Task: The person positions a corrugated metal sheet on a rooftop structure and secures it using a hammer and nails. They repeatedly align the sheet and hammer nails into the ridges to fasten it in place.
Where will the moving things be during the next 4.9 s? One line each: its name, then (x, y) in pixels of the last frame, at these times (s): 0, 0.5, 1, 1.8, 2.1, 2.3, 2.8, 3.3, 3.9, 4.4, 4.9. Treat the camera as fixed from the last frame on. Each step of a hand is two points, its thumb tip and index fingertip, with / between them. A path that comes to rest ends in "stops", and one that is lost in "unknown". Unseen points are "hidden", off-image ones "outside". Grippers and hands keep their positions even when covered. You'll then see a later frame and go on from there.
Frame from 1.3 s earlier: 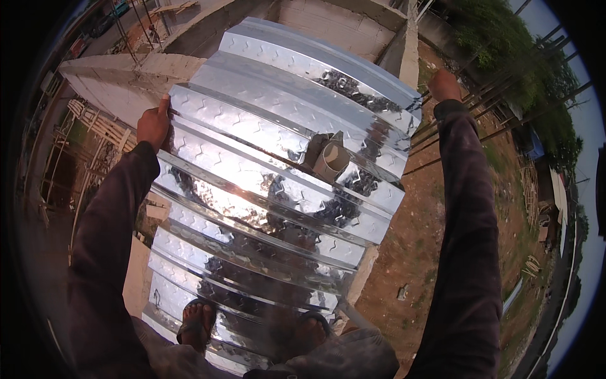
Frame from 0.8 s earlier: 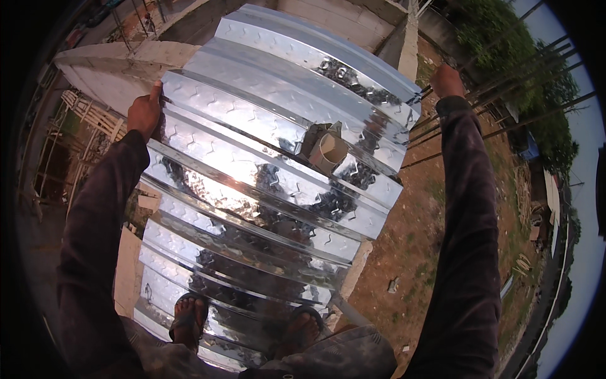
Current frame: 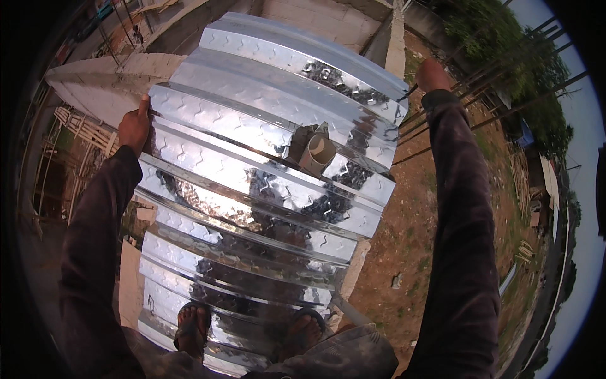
corrugated metal sheet with a cut-out hole: (275, 135) (275, 136) (276, 135) (283, 128) (252, 142) (208, 175) (208, 231) (234, 258) (227, 271) (239, 264) (241, 270)
thin dark pointed tool: (408, 93) (408, 91) (408, 89) (403, 151) (384, 173) (324, 215) (308, 275) (336, 302) (324, 295) (319, 296) hidden
left hand: (146, 97)/(145, 119) (147, 98)/(144, 119) (147, 98)/(145, 118) (160, 94)/(157, 115) (127, 105)/(129, 125) (88, 150)/(98, 164) (108, 196)/(117, 212) (116, 204)/(123, 223) (114, 213)/(120, 232) (139, 230)/(131, 225) unknown
right hand: (421, 72)/(423, 71) (422, 74)/(424, 70) (423, 72)/(424, 71) (405, 165)/(397, 175) (389, 196)/(375, 210) (332, 241)/(323, 253) (320, 297)/(312, 310) (341, 322)/(333, 328) (329, 313)/(323, 319) (325, 312)/(325, 314) outside

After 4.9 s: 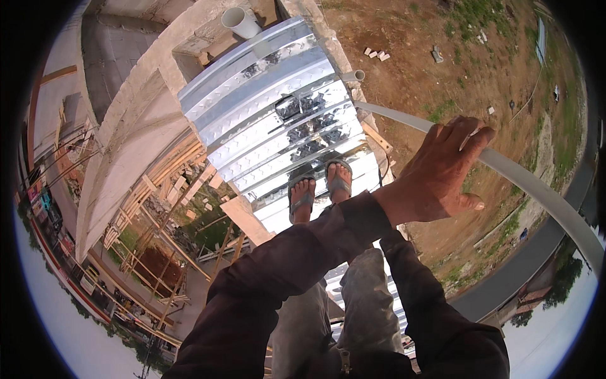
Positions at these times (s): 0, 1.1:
left hand: (478, 197)/(484, 137) (464, 124)/(449, 123)
right hand: (374, 196)/(376, 197) (365, 275)/(363, 275)

